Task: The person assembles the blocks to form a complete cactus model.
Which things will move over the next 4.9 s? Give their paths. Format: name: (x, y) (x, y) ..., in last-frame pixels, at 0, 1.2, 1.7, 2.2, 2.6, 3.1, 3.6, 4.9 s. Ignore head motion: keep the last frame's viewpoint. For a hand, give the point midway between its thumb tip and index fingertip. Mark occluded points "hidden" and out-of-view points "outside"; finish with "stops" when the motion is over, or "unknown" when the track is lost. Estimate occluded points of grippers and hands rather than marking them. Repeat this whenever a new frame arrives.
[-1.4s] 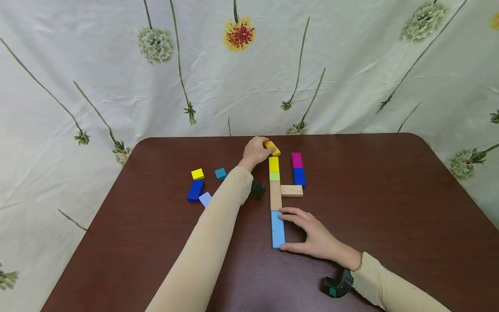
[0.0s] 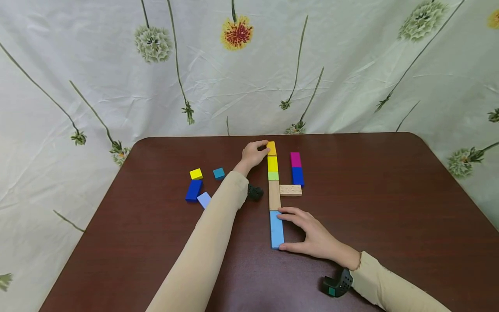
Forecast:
small teal block: (219, 173) (219, 173) (219, 173) (219, 173) (221, 173) (220, 172) (230, 162) (261, 135)
left hand: (259, 144) (251, 138) (226, 139) (212, 160) (211, 166) (212, 171) (221, 161) (252, 134)

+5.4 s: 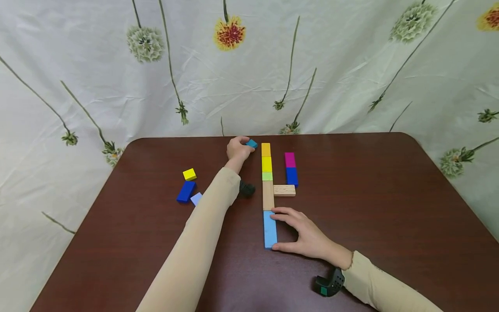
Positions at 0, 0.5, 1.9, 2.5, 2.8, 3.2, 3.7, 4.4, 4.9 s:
small teal block: (252, 144) (253, 143) (263, 138) stops
left hand: (242, 143) (242, 142) (251, 139) (253, 140) (254, 142) unknown

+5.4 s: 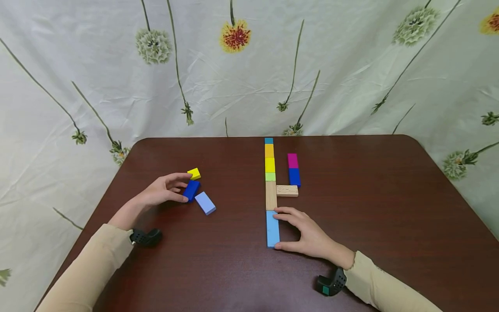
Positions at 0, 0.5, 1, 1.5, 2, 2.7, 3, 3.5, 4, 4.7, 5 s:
dark blue rectangular block: (191, 191) (191, 191) (192, 189) (205, 170) (233, 153) (248, 158) (249, 162) (249, 165) (251, 165) (254, 164) (255, 164)
left hand: (180, 186) (181, 188) (181, 187) (195, 168) (223, 151) (239, 157) (241, 160) (239, 162) (238, 163) (241, 163) (243, 163)

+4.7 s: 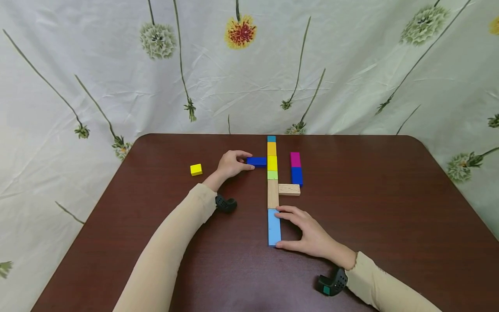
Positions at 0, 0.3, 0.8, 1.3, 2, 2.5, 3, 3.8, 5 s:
lavender rectangular block: (208, 198) (208, 198) (208, 198) (208, 198) (208, 198) (210, 197) (220, 188) (242, 149) (246, 145)
left hand: (243, 161) (245, 161) (237, 158) (218, 160) (197, 194) (201, 197) (211, 187) (231, 149) (236, 144)

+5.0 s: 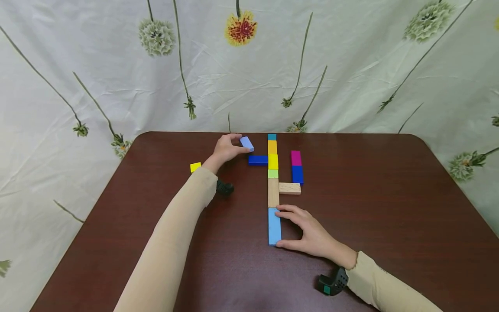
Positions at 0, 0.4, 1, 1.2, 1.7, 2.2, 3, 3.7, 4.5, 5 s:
small yellow block: (195, 166) (195, 166) (195, 166) (195, 166) (195, 166) (195, 166) (195, 166) (195, 166) (196, 165) (210, 149)
left hand: (236, 142) (235, 145) (234, 145) (236, 145) (238, 147) (239, 148) (223, 140) (191, 152) (186, 165) (199, 149)

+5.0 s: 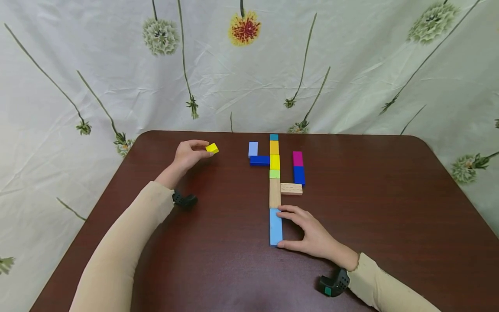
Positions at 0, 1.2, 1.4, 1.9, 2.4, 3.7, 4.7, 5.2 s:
small yellow block: (212, 148) (247, 135) (250, 136) (249, 136) (246, 138) (251, 137) (255, 138) (256, 138)
left hand: (201, 149) (237, 136) (239, 135) (238, 135) (235, 138) (238, 136) (242, 135) (243, 136)

